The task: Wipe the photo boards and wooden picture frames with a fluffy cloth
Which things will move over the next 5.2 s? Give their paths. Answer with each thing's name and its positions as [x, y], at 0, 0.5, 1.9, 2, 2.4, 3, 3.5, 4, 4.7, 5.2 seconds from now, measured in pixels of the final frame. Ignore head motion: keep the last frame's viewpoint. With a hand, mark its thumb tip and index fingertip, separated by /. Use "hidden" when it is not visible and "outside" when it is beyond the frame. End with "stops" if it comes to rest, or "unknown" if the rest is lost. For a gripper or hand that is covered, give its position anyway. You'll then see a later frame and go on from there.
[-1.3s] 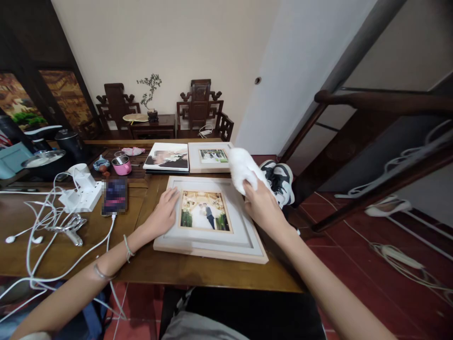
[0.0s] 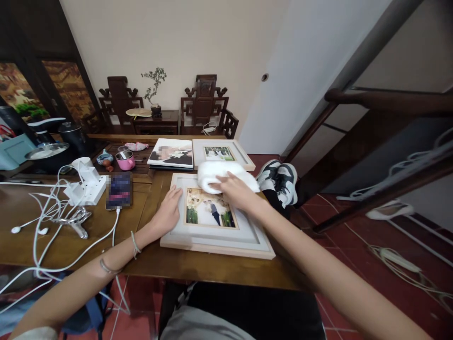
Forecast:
white fluffy cloth: [225, 178] [275, 232] [250, 231] [259, 228] [233, 177] [243, 191] [252, 226] [236, 179] [239, 194] [247, 233]
left hand: [174, 206]/[185, 191] [176, 207]/[185, 193] [176, 207]/[188, 194] [177, 208]/[189, 195] [176, 208]/[190, 194] [181, 206]/[191, 197] [175, 208]/[190, 197] [175, 208]/[191, 195] [186, 204]/[190, 193] [183, 203]/[190, 193]
right hand: [227, 191]/[209, 185] [282, 259]/[243, 245] [258, 261]/[224, 251] [272, 255]/[238, 246] [235, 190]/[218, 182] [273, 223]/[241, 209] [268, 252]/[227, 240] [234, 193]/[216, 181] [242, 213]/[218, 199] [259, 264]/[217, 252]

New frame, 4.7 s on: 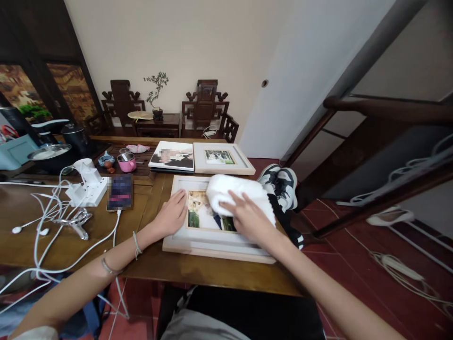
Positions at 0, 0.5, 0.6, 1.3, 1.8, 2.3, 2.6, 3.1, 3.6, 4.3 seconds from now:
white fluffy cloth: [239, 197] [246, 236] [239, 234] [231, 241] [207, 185] [238, 224] [214, 222] [241, 228] [280, 229] [205, 180]
left hand: [187, 207]/[190, 196] [184, 206]/[190, 195] [183, 206]/[191, 196] [182, 206]/[191, 196] [188, 198]/[188, 184] [182, 203]/[190, 195] [180, 204]/[190, 195] [181, 204]/[189, 196] [186, 205]/[191, 202] [186, 205]/[194, 201]
right hand: [242, 216]/[218, 202] [258, 267]/[217, 255] [252, 262]/[212, 250] [247, 272]/[206, 268] [202, 204]/[186, 199] [245, 249]/[214, 247] [217, 250]/[189, 243] [243, 257]/[213, 249] [294, 259]/[259, 254] [202, 194]/[188, 190]

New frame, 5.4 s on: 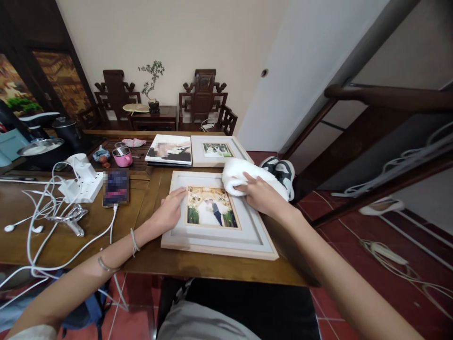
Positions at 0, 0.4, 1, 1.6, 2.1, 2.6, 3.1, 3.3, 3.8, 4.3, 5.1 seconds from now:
white fluffy cloth: [251, 180] [275, 231] [257, 229] [232, 193] [230, 190] [230, 240] [210, 188] [219, 223] [206, 237] [269, 241] [267, 207]
left hand: [176, 204]/[190, 193] [177, 204]/[190, 193] [185, 203]/[190, 193] [185, 203]/[190, 192] [186, 203]/[191, 193] [185, 203]/[191, 194] [187, 195]/[186, 181] [184, 193]/[187, 187] [180, 199]/[188, 192] [187, 204]/[188, 193] [175, 207]/[189, 194]
right hand: [254, 194]/[233, 189] [288, 258]/[248, 250] [260, 258]/[223, 245] [235, 217]/[211, 208] [227, 209]/[207, 198] [243, 274]/[202, 271] [193, 207]/[183, 201] [216, 249]/[195, 243] [191, 268]/[174, 254] [271, 274]/[232, 262] [276, 231]/[250, 229]

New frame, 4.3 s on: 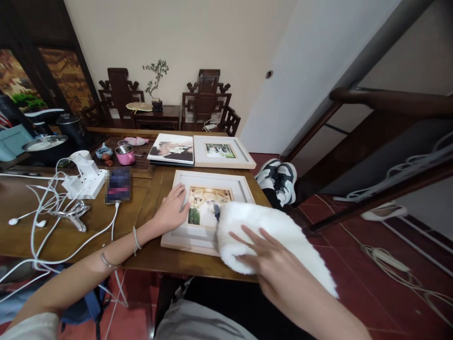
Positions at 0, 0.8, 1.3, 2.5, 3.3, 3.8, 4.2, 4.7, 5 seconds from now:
white fluffy cloth: [269, 242] [268, 208] [200, 174] [262, 190] [243, 184] [240, 206] [235, 204] [222, 180] [210, 191]
left hand: [188, 203]/[189, 192] [176, 206]/[190, 193] [183, 201]/[193, 195] [182, 201]/[191, 196] [182, 201]/[191, 195] [182, 202]/[191, 196] [183, 203]/[192, 194] [188, 199]/[193, 185] [189, 196]/[189, 182]
right hand: [270, 274]/[232, 262] [276, 232]/[250, 230] [195, 188]/[184, 184] [261, 206]/[239, 200] [237, 202]/[220, 192] [242, 229]/[215, 216] [239, 230]/[211, 220] [215, 199]/[198, 191] [200, 211]/[184, 205]

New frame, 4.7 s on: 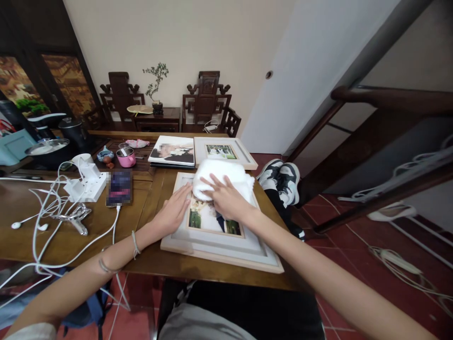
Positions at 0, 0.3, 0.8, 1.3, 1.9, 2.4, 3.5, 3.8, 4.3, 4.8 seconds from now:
white fluffy cloth: [223, 181] [211, 192] [242, 233] [286, 241] [282, 216] [225, 217] [299, 255] [262, 194] [282, 241] [242, 183]
left hand: [189, 201]/[194, 187] [190, 199]/[190, 184] [184, 201]/[192, 192] [184, 205]/[193, 196] [178, 206]/[193, 195] [179, 207]/[192, 195] [178, 207]/[193, 196] [178, 207]/[194, 197] [177, 205]/[189, 195] [185, 204]/[191, 195]
right hand: [217, 201]/[199, 193] [201, 213]/[186, 207] [247, 262]/[212, 258] [293, 274]/[254, 268] [286, 245]/[253, 237] [229, 241]/[201, 234] [296, 291]/[255, 274] [263, 218]/[237, 208] [284, 275]/[243, 256] [240, 199]/[221, 189]

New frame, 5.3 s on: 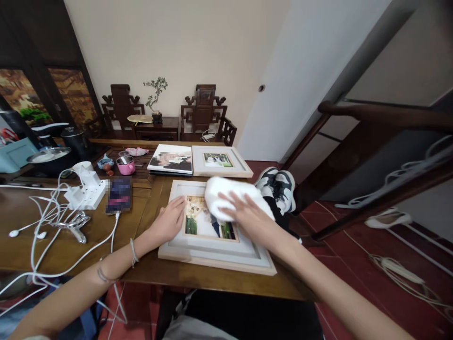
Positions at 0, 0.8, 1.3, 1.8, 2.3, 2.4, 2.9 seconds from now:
white fluffy cloth: [236, 199] [231, 196] [246, 248] [240, 189] [222, 222] [229, 187] [234, 242]
right hand: [247, 218]/[217, 209] [235, 215]/[210, 200] [260, 288]/[215, 268] [241, 209]/[223, 195] [260, 249]/[223, 231] [257, 210]/[231, 197] [253, 280]/[210, 260]

